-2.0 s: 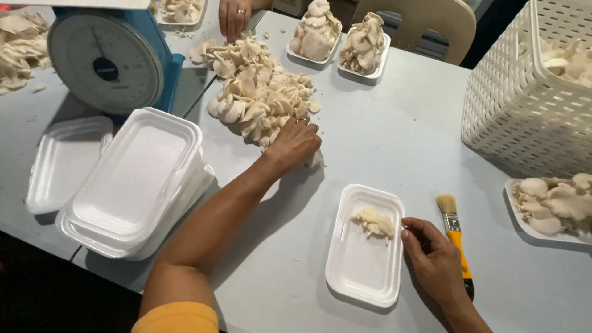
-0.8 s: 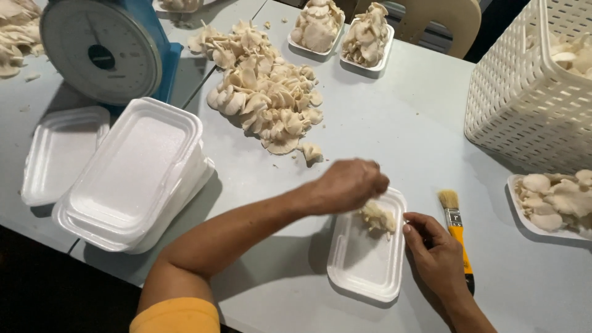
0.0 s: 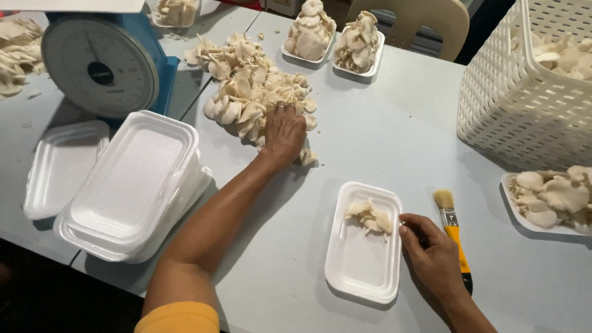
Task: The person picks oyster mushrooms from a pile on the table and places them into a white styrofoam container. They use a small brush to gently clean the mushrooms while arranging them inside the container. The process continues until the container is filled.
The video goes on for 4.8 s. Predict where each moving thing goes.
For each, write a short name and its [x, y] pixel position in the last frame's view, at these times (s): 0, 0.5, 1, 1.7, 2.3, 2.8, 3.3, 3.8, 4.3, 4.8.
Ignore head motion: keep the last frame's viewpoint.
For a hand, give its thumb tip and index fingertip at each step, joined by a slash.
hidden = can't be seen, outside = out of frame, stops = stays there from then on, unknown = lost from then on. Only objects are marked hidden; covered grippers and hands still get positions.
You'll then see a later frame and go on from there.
yellow and black brush: [453, 239] [453, 239] [453, 239] [453, 239] [453, 239] [453, 239] [456, 217] [457, 198] [462, 218] [456, 219]
small round mushroom cap: hidden [360, 162] [362, 185] [366, 217] [366, 207] stops
left hand: [292, 128]/[294, 133] [364, 165]/[368, 164] [366, 232]/[374, 234] [359, 203]/[357, 206] [345, 181]/[361, 186] [287, 123]/[293, 131] [323, 116]/[325, 103] [378, 177]/[382, 158] [407, 208]/[392, 199] [409, 226]/[389, 201]
right hand: [403, 230]/[400, 221] [403, 230]/[401, 221] [405, 231]/[404, 219] [405, 231]/[402, 219] [406, 231]/[404, 219] [451, 252]/[479, 236] [465, 234]/[462, 225] [462, 232]/[468, 212] [465, 229]/[462, 214] [464, 230]/[458, 217]

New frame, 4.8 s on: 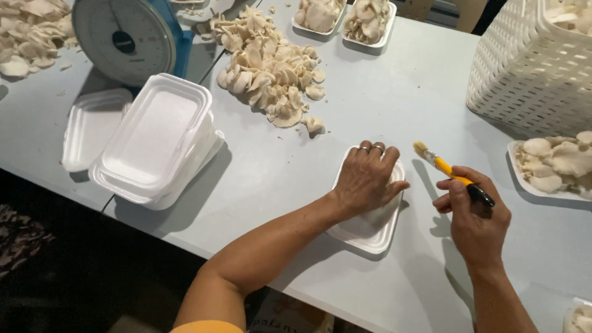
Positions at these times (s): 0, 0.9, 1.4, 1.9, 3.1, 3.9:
yellow and black brush: [451, 172] [439, 175] stops
round oyster mushroom cap: hidden [314, 91] [340, 126] [374, 173] [378, 198] [378, 198]
left hand: [409, 186]/[389, 161] [351, 100]/[353, 100] [316, 91]/[319, 92] [363, 174]/[369, 164] [355, 148]/[361, 137] [369, 163]/[375, 158]
right hand: [457, 180]/[453, 171] [436, 185]/[437, 176] [437, 183]/[438, 175] [440, 186]/[442, 179] [449, 187]/[450, 177] [448, 188]/[450, 177]

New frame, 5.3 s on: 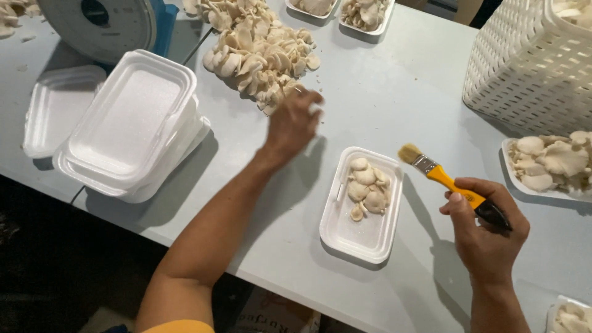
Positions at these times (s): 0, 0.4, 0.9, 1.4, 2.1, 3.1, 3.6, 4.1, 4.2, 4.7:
yellow and black brush: [451, 185] [443, 183] [435, 183] [441, 183] [437, 185] [439, 183] [441, 181] [436, 181] [435, 181] [425, 181]
large oyster mushroom cluster: hidden hidden hidden hidden [269, 87] [268, 83] [290, 88] [297, 82] [310, 83] [275, 92]
stemmed oyster mushroom piece: hidden hidden hidden hidden hidden hidden [304, 107] [323, 111] [323, 111] [347, 124]
left hand: [318, 110]/[321, 102] [268, 88]/[269, 82] [292, 102]/[301, 81] [278, 102]/[284, 102] [368, 167]/[366, 164] [256, 84]/[263, 68] [270, 80]/[274, 68] [293, 83]/[287, 75] [307, 86]/[302, 80] [335, 133]/[330, 98]
right hand: [457, 192]/[457, 184] [446, 190]/[448, 182] [440, 190]/[442, 182] [445, 190]/[447, 181] [442, 193]/[442, 186] [445, 191]/[446, 182] [448, 190]/[449, 182] [439, 191]/[441, 181] [439, 191]/[441, 181] [426, 192]/[427, 179]

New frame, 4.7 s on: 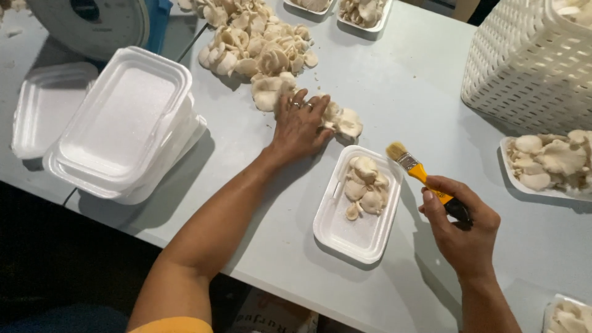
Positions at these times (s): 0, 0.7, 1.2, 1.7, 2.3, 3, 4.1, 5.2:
yellow and black brush: [426, 182] [429, 182] [427, 182] [429, 180] [434, 177] [440, 178] [451, 176] [441, 181]
small ruffled mushroom cluster: hidden hidden [312, 112] [313, 145] stops
fan-shaped oyster mushroom: hidden hidden hidden hidden hidden [276, 116] [363, 131] [370, 219]
left hand: [334, 132]/[328, 97] [317, 131]/[327, 121] [315, 128]/[311, 114] [312, 138]/[313, 124] [296, 108]/[305, 104] [357, 193]/[357, 202] [346, 143]/[353, 146] [286, 99]/[283, 80]
right hand: [428, 193]/[428, 180] [431, 194]/[431, 182] [427, 195]/[429, 181] [431, 193]/[432, 182] [436, 192]/[437, 180] [443, 191]/[445, 179] [454, 189]/[456, 176] [442, 195]/[445, 180]

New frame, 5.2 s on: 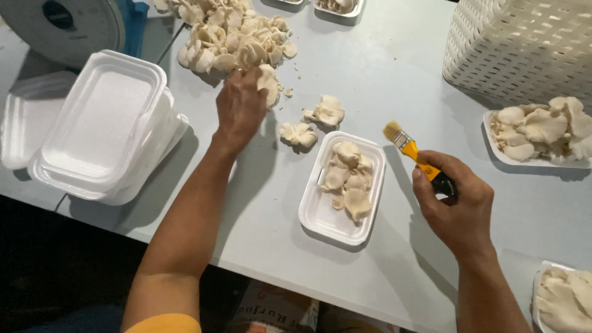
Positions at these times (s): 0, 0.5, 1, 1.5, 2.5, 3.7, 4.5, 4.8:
broad flat oyster mushroom: [266, 85] [323, 84] [349, 105] stops
left hand: [265, 91]/[261, 72] [314, 88]/[314, 83] [291, 72]/[304, 63] [262, 73]/[269, 66] [366, 160]/[382, 153] [298, 56]/[295, 49] [283, 85]/[283, 81] [285, 86]/[290, 88]
right hand: [419, 171]/[421, 156] [417, 169]/[420, 155] [404, 173]/[408, 158] [404, 171]/[409, 157] [418, 168]/[421, 156] [410, 166]/[415, 152] [411, 164]/[415, 151] [414, 172]/[415, 160]

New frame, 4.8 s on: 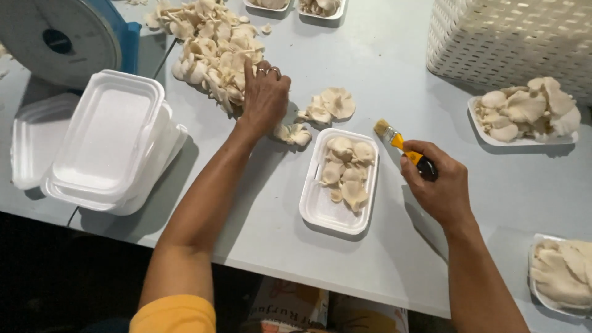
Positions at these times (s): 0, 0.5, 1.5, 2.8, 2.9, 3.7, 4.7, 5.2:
small ruffled mushroom cluster: [294, 134] [294, 134] [311, 144] [292, 130] stops
left hand: [276, 89]/[281, 91] [346, 172]/[342, 177] [306, 149]/[321, 125] [223, 92]/[231, 89] [221, 85]/[231, 85] [297, 110]/[301, 111] [347, 170]/[347, 172] [249, 129]/[250, 123]

